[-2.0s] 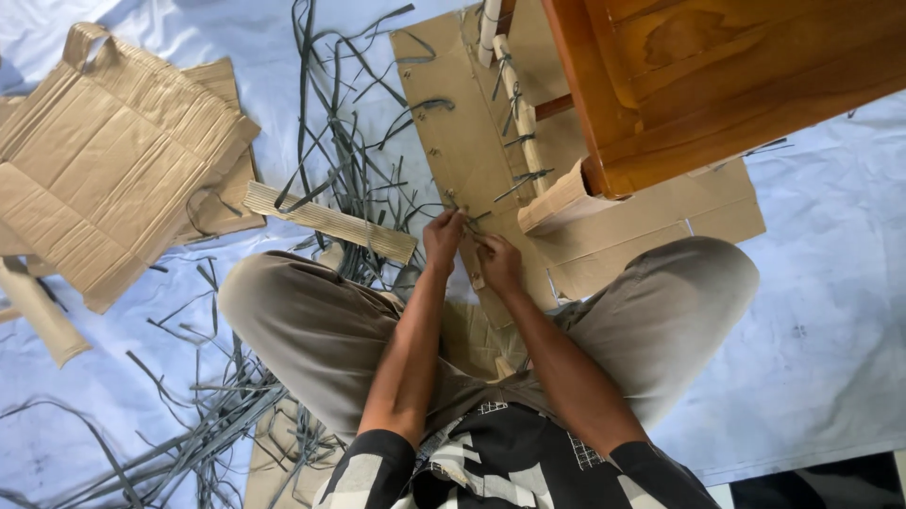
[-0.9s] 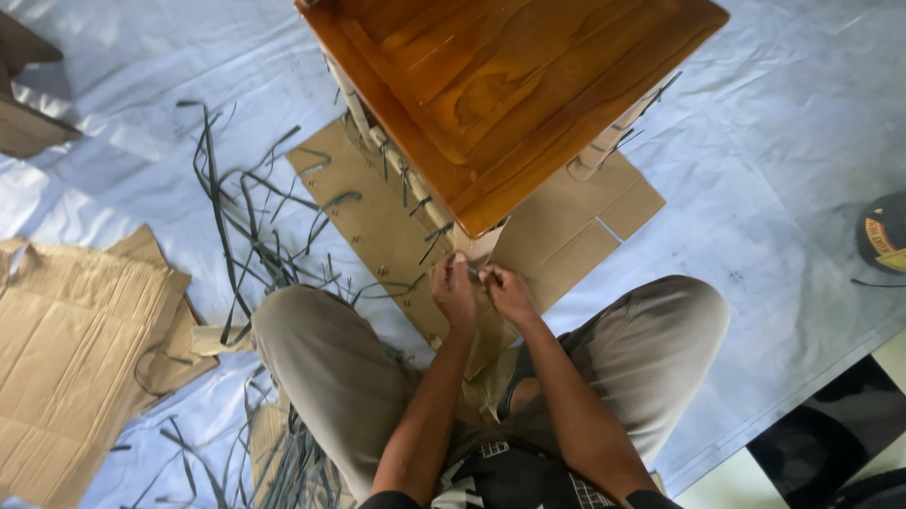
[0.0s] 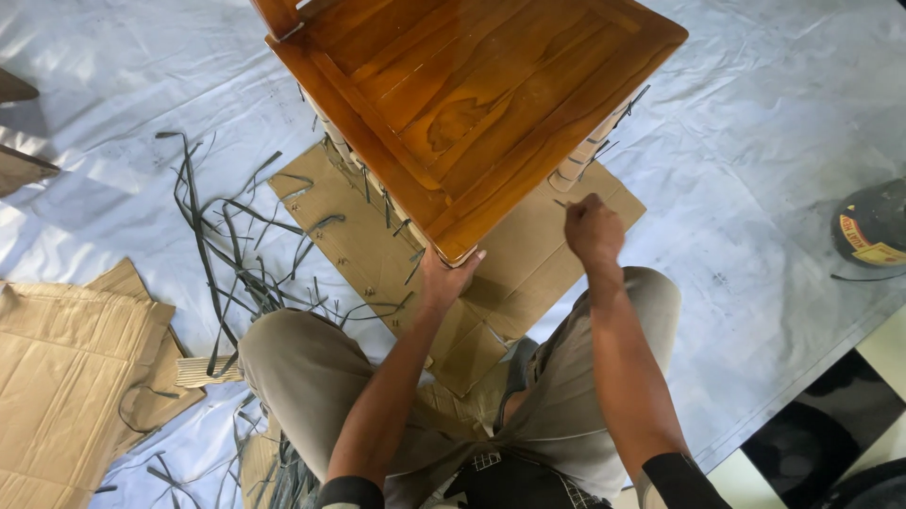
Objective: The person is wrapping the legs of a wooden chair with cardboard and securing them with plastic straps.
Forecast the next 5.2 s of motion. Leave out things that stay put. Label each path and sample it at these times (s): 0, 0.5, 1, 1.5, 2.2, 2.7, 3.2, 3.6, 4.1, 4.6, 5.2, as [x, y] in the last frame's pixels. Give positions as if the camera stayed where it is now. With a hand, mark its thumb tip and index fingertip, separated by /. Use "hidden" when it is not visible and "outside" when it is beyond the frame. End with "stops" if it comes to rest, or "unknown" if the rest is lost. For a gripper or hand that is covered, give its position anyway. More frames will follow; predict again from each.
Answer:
dark gray plastic strap: [561, 204] [482, 249] [479, 249] [476, 256] [464, 259] [459, 261] [451, 262] [447, 260] [452, 264] [462, 273] [462, 279]
left hand: [484, 258]/[453, 233] [477, 255]/[452, 235] [478, 264]/[446, 217] [478, 260]/[440, 220] [470, 254]/[447, 252] [465, 253]/[436, 234] [435, 252]/[437, 252] [436, 253]/[440, 261] [443, 261]/[446, 270] [456, 269]/[457, 277] [464, 271]/[461, 279]
right hand: [571, 209]/[578, 219] [490, 244]/[475, 235] [474, 261]/[467, 246] [467, 271]/[481, 263] [466, 266]/[478, 245] [458, 266]/[472, 237] [452, 259]/[474, 236] [451, 261]/[472, 242] [454, 265]/[470, 243] [468, 281]/[460, 264] [464, 304]/[461, 303]

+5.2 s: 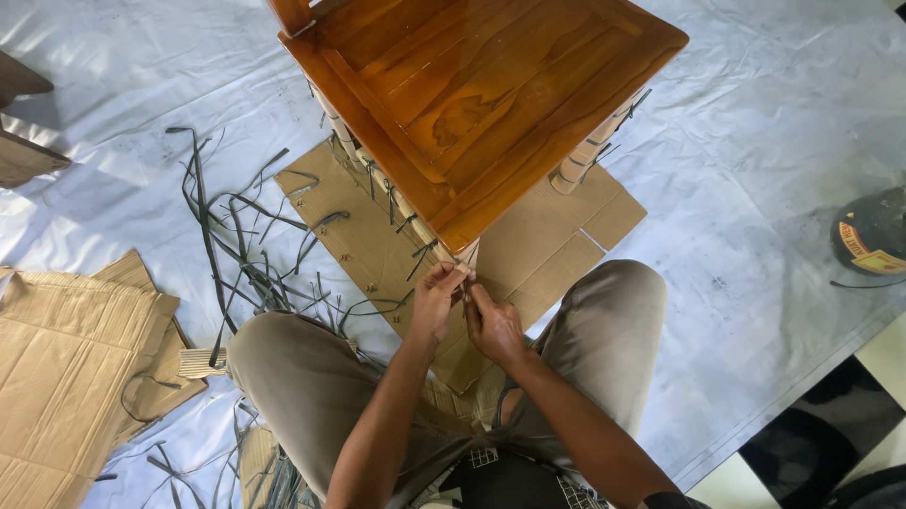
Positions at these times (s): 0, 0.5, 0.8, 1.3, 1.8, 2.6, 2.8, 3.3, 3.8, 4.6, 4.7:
left hand: [468, 268]/[464, 275] [469, 270]/[466, 273] [467, 270]/[465, 272] [460, 274]/[458, 265] [458, 272]/[460, 267] [462, 272]/[462, 276] [464, 275]/[464, 279] [449, 284]/[451, 285] [443, 261]/[453, 266] [455, 279]/[459, 273] [453, 284]/[457, 275]
right hand: [467, 300]/[464, 299] [486, 274]/[475, 265] [473, 284]/[469, 267] [474, 285]/[461, 272] [483, 287]/[472, 279] [471, 287]/[473, 275] [473, 277]/[471, 271] [471, 284]/[459, 277] [461, 273]/[460, 280] stops

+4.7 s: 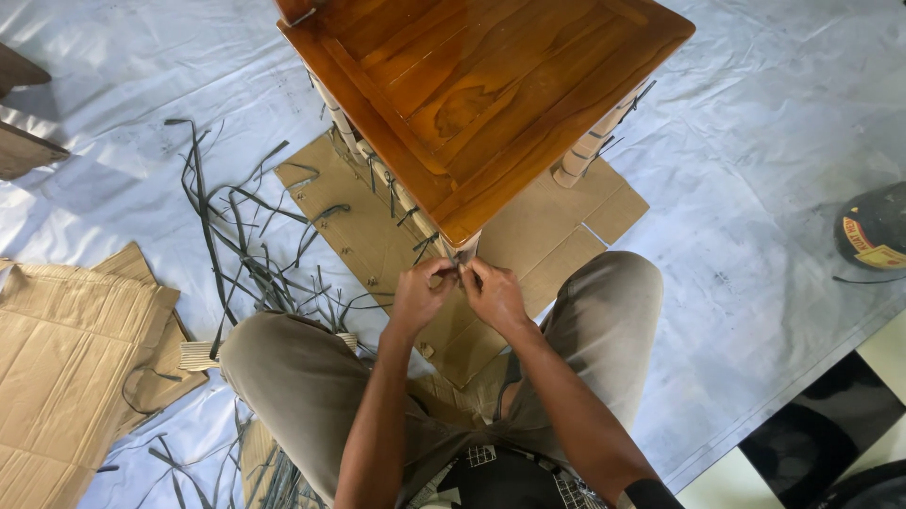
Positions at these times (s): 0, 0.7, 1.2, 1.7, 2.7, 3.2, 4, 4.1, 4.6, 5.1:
dark gray plastic strap: [460, 262] [457, 243] [462, 249] [460, 251] [465, 270] [469, 266] [464, 279] [464, 275] [457, 260] [458, 256]
left hand: [455, 279]/[460, 270] [431, 245]/[432, 243] [432, 250]/[441, 244] [438, 261]/[451, 262] [463, 268]/[459, 261] [466, 273]/[463, 263] [465, 285]/[464, 276] [466, 285]/[459, 275] [447, 258]/[450, 265] [450, 251]/[451, 257]
right hand: [468, 272]/[466, 279] [476, 258]/[468, 256] [476, 264]/[470, 258] [480, 261]/[470, 255] [463, 280]/[461, 281] [480, 263]/[477, 255] [465, 261]/[463, 258] stops

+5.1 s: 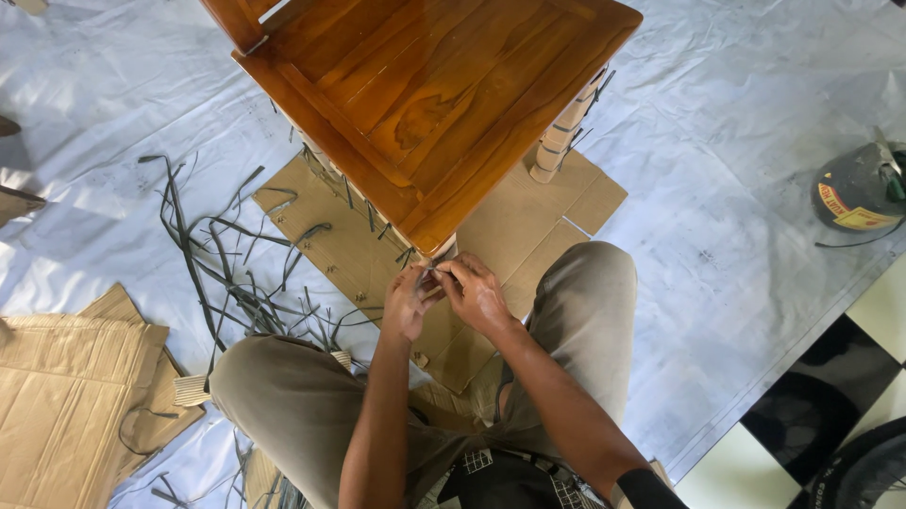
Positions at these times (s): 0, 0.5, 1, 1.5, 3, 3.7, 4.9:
dark gray plastic strap: [430, 269] [432, 266] [430, 265] [433, 269] [411, 248] stops
left hand: [425, 264]/[428, 269] [429, 264]/[429, 271] [429, 265]/[430, 270] [436, 285]/[433, 269] [433, 296]/[434, 291] [402, 340]/[393, 336] [384, 339]/[381, 326]
right hand: [437, 273]/[437, 271] [439, 271]/[440, 272] [441, 271]/[433, 267] [442, 278]/[439, 274] [474, 261]/[461, 271] [405, 343]/[409, 341] [427, 346]/[430, 343]

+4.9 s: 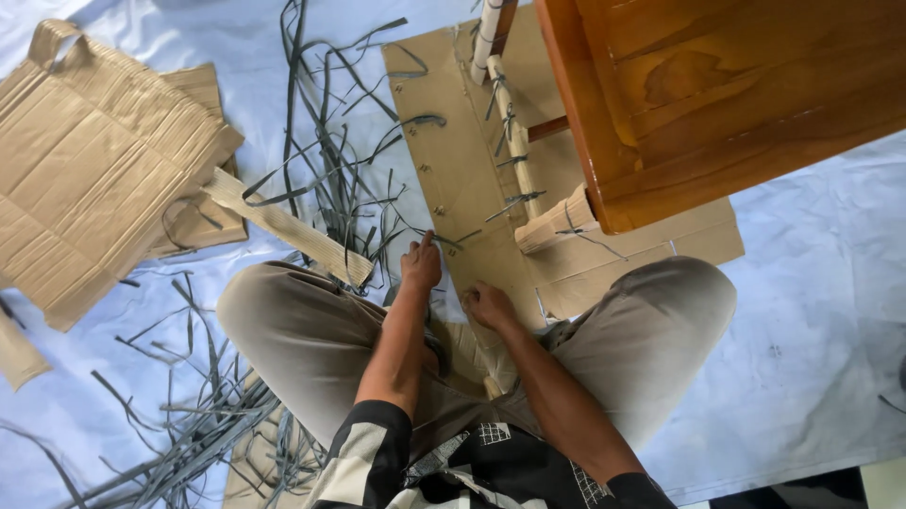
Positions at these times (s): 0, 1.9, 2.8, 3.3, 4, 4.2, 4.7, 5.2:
dark gray plastic strap: [426, 235] [514, 280] [521, 268] [523, 260] [528, 254] [526, 252] stops
left hand: [431, 267]/[433, 253] [500, 246]/[493, 246] [521, 173]/[520, 171] [509, 184]/[504, 189] [514, 195]/[512, 191] [517, 207]/[513, 209] [526, 221]/[520, 224] [537, 234]/[525, 236]
right hand: [469, 297]/[471, 295] [582, 286]/[574, 288] [544, 192]/[539, 196] [547, 193]/[544, 205] [575, 209]/[567, 219] [565, 226]/[554, 230] [540, 243]/[527, 242] [527, 250]/[514, 254]

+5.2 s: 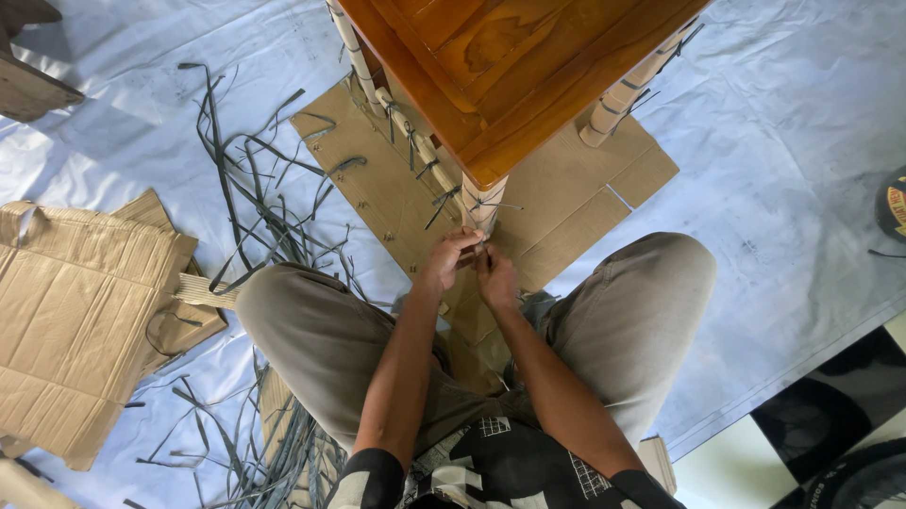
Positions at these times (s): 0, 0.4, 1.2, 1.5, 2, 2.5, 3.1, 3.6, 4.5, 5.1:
dark gray plastic strap: [480, 249] [478, 252] [478, 236] [477, 237] [477, 230] [476, 238] [478, 237] [475, 241] [480, 226] [481, 227]
left hand: [486, 232]/[477, 238] [491, 235]/[482, 243] [486, 247]/[487, 240] [476, 249]/[477, 237] [473, 224]/[472, 228] [467, 221]/[472, 230] [478, 237]/[477, 229] [472, 244]/[470, 243] [456, 219]/[455, 231] [456, 209]/[455, 217]
right hand: [483, 251]/[474, 258] [470, 257]/[467, 272] [477, 229]/[485, 229] [480, 229]/[480, 226] [480, 236]/[477, 228] [482, 237]/[481, 238] [487, 236]/[484, 232] [489, 243]/[485, 239] [497, 228]/[501, 228] [499, 234]/[503, 234]

